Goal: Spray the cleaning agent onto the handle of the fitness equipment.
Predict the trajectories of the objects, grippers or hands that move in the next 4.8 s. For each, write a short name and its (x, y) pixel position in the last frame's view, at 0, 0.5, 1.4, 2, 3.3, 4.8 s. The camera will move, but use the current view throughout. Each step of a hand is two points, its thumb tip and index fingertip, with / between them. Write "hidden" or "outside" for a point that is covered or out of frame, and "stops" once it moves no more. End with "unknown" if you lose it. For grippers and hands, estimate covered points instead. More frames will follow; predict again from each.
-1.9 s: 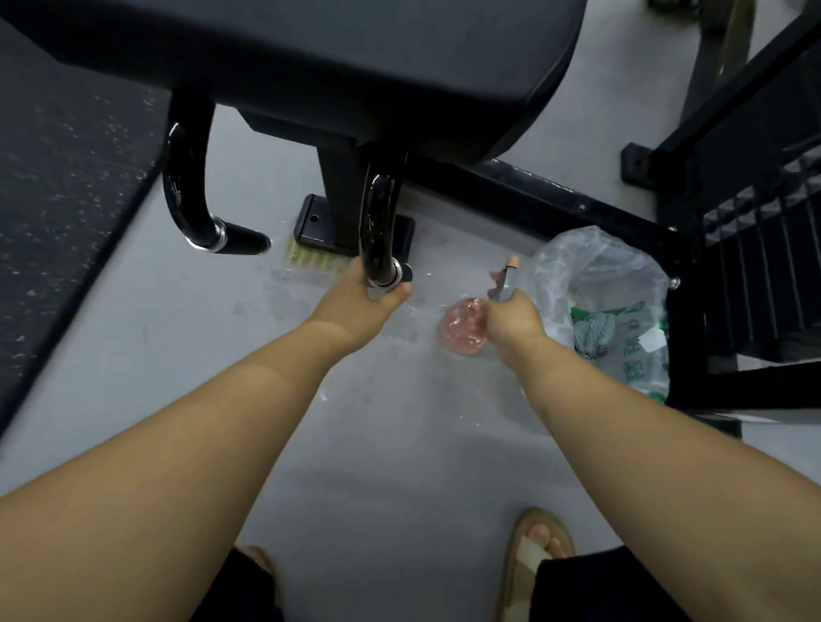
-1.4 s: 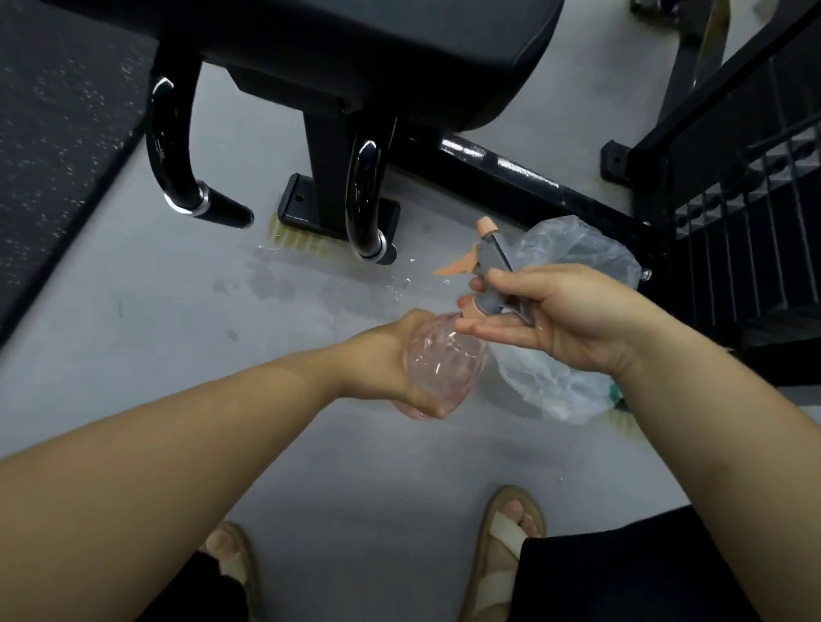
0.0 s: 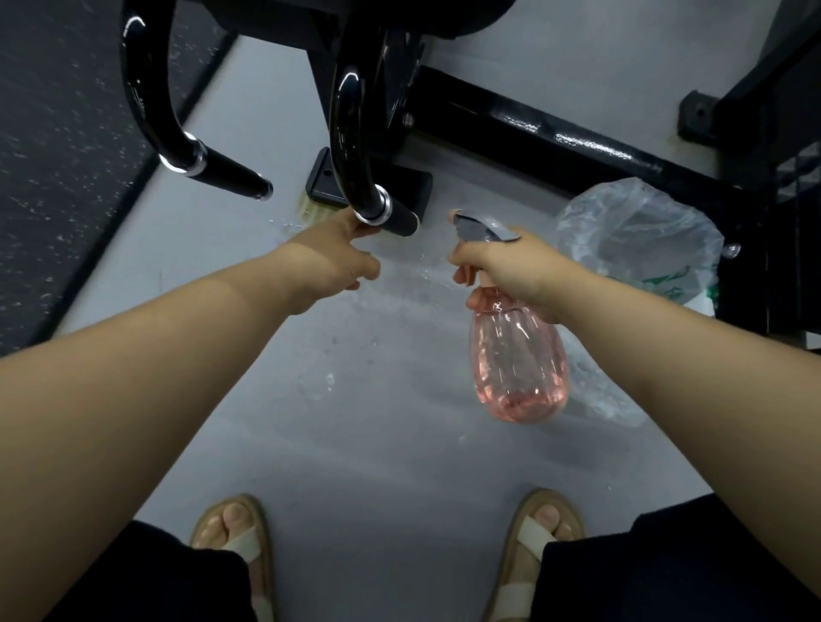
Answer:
pink translucent spray bottle: (511, 336) (480, 354) (256, 350) (262, 310) (295, 339) (298, 294)
left hand: (378, 267)/(387, 207) (362, 271)/(382, 211) (285, 285)/(312, 265) (317, 241)/(333, 232) (327, 249)/(306, 243) (218, 235)/(213, 164)
right hand: (446, 252)/(448, 254) (400, 283)/(412, 282) (298, 288)/(300, 264) (390, 218)/(387, 200) (296, 329)/(294, 260) (250, 210)/(253, 227)

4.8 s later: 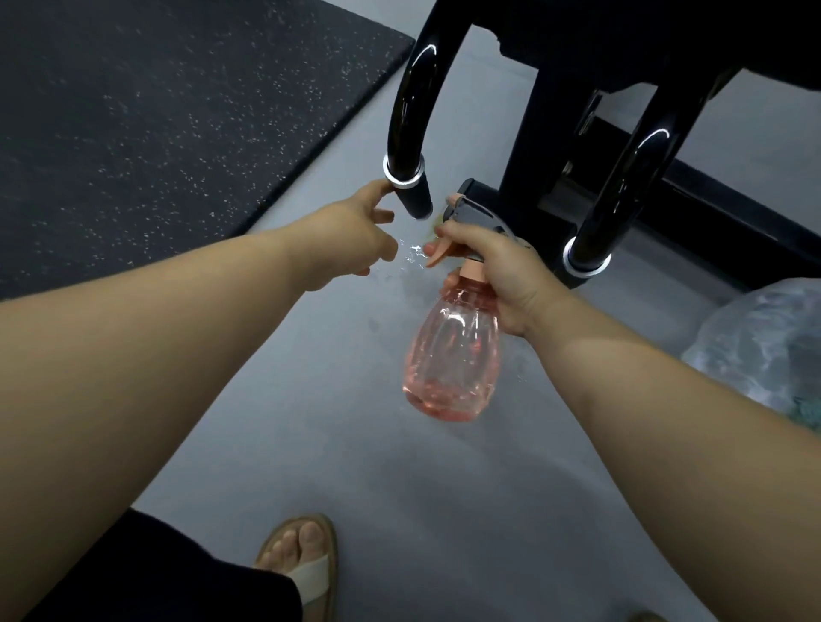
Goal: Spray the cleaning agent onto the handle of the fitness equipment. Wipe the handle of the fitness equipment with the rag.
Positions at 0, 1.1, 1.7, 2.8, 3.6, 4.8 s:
pink translucent spray bottle: (459, 327) (314, 316) (314, 291) (421, 382) (626, 349) (625, 357)
green knitted rag: outside outside outside outside hidden (781, 427)
left hand: (392, 249)/(402, 178) (348, 243)/(363, 222) (352, 208)/(359, 217) (485, 331)/(462, 298) (596, 311)/(566, 275) (656, 335)/(627, 312)
right hand: (438, 232)/(432, 249) (400, 244)/(392, 231) (408, 159)/(388, 187) (471, 334)/(446, 301) (658, 300)/(664, 295) (786, 449)/(771, 400)

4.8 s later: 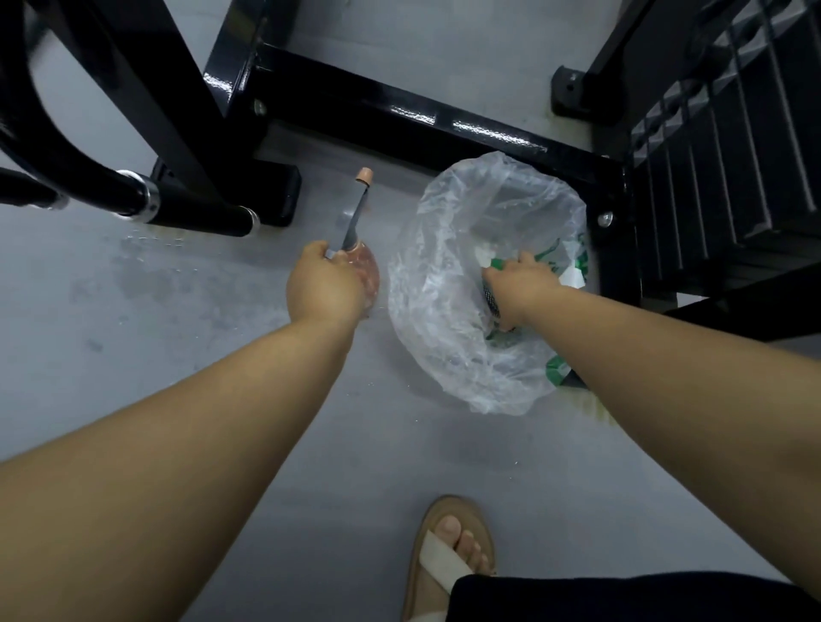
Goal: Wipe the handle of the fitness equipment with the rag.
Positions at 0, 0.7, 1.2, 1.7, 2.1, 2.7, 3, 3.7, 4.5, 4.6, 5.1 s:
green knitted rag: (495, 295) (323, 116) outside (25, 310) (181, 256) outside (137, 230) (23, 204) (118, 218) (35, 208) outside
left hand: (336, 254)/(321, 239) (275, 182)/(254, 167) (135, 213)/(168, 214) (140, 326)/(148, 268) (130, 268)/(132, 224) (110, 225)/(139, 168) (113, 237)/(135, 167) (72, 183)/(81, 150) (105, 229)/(147, 185) (96, 219)/(143, 185) (37, 189)/(46, 173)
right hand: (504, 312)/(491, 275) (344, 63)/(331, 66) (192, 135)/(176, 195) (205, 251)/(203, 224) (260, 224)/(282, 235) (120, 135)/(92, 148) (202, 162)/(186, 183) (138, 128)/(110, 171) (218, 171)/(194, 188) (180, 155)/(159, 182) (73, 104)/(43, 138)

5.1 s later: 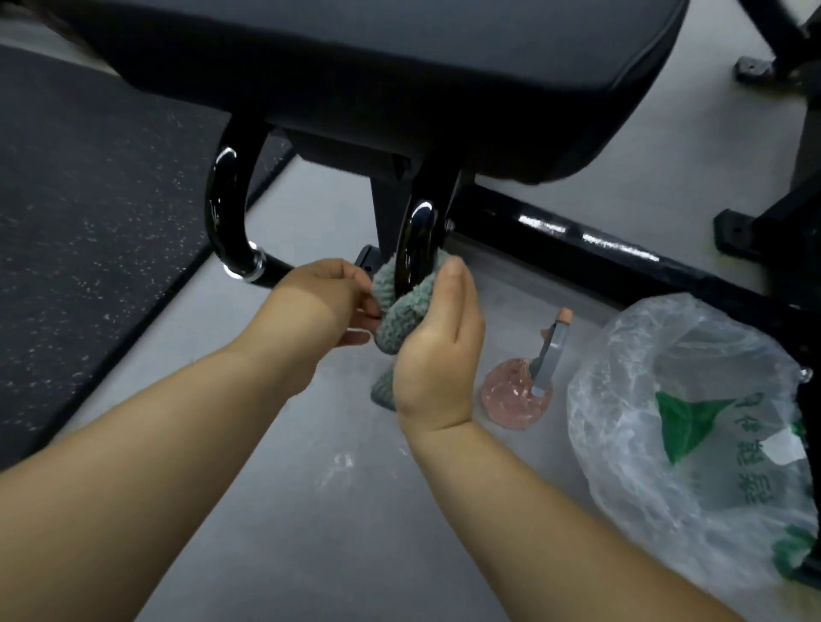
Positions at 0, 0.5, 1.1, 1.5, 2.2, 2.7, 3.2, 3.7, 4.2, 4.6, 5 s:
green knitted rag: (402, 318) (389, 298) (380, 299) (416, 306) (491, 296) (445, 354) (413, 332) (423, 331) (432, 353) (433, 365) (406, 321)
left hand: (352, 301)/(376, 295) (355, 259)/(380, 254) (342, 264)/(377, 272) (364, 301)/(398, 307) (364, 302)/(384, 295) (397, 340)/(423, 306) (366, 313)/(395, 303) (378, 325)/(400, 311) (381, 353)/(406, 335) (381, 333)/(388, 306) (369, 300)/(386, 301)
right hand: (446, 265)/(402, 279) (391, 192)/(398, 243) (373, 202)/(399, 235) (362, 284)/(418, 266) (548, 260)/(524, 252) (452, 283)/(420, 303) (445, 310)/(416, 305) (440, 305)/(415, 298) (461, 298)/(427, 309) (455, 301)/(440, 307) (428, 284)/(425, 258)

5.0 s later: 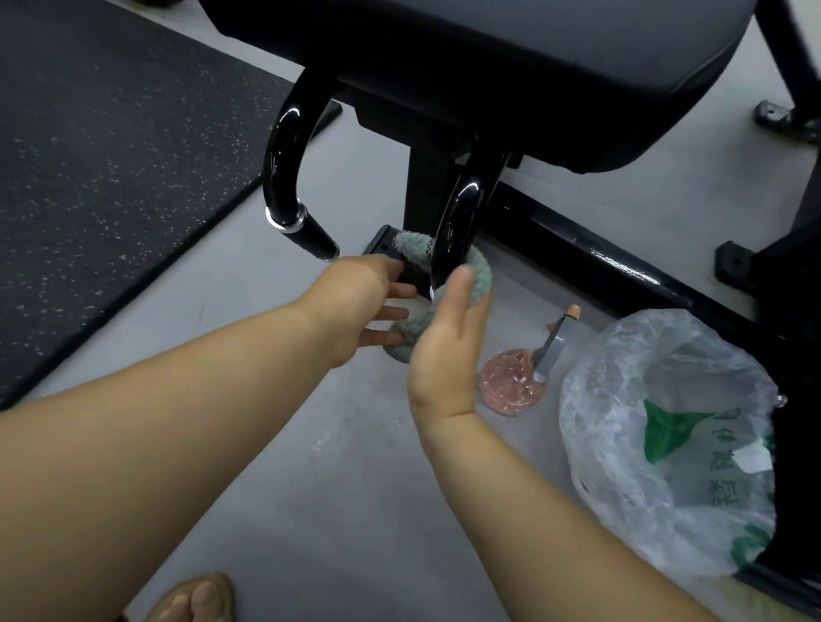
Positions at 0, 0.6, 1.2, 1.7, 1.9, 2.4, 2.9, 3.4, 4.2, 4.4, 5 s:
green knitted rag: (436, 289) (457, 231) (445, 241) (462, 293) (487, 297) (450, 320) (448, 291) (393, 263) (294, 213) (296, 177) (281, 180)
left hand: (399, 268)/(412, 273) (415, 233)/(439, 250) (406, 192)/(429, 188) (426, 257)/(443, 259) (434, 242)/(466, 245) (412, 210)/(448, 245) (433, 245)/(451, 268) (432, 228)/(459, 264) (285, 192)/(293, 191) (295, 200)/(321, 205) (298, 194)/(323, 196)
right hand: (463, 257)/(462, 234) (416, 208)/(461, 194) (428, 165)/(432, 187) (433, 290)/(459, 248) (468, 303)/(478, 280) (439, 245)/(423, 274) (463, 255)/(440, 273) (457, 303)/(448, 293) (332, 154)/(319, 155) (324, 87)/(323, 95) (270, 109)/(307, 135)

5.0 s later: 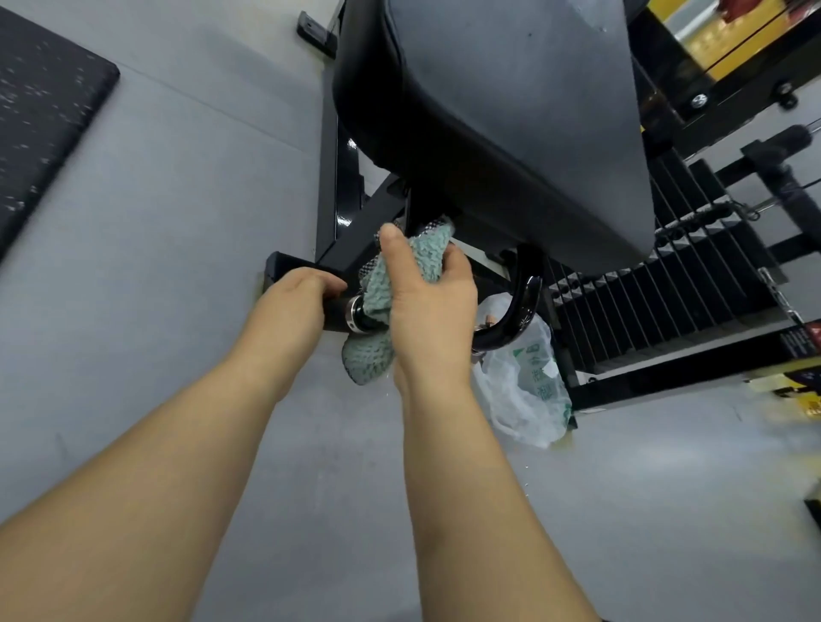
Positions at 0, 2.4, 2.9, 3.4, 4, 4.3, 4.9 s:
green knitted rag: (389, 292) hidden (348, 326) (337, 335) (333, 288) (289, 306) (291, 326)
left hand: (325, 278)/(349, 277) (307, 296)/(335, 286) (283, 283)/(299, 279) (283, 291)/(307, 294) (256, 278)/(289, 291) (258, 278)/(263, 281) (289, 280)/(278, 265)

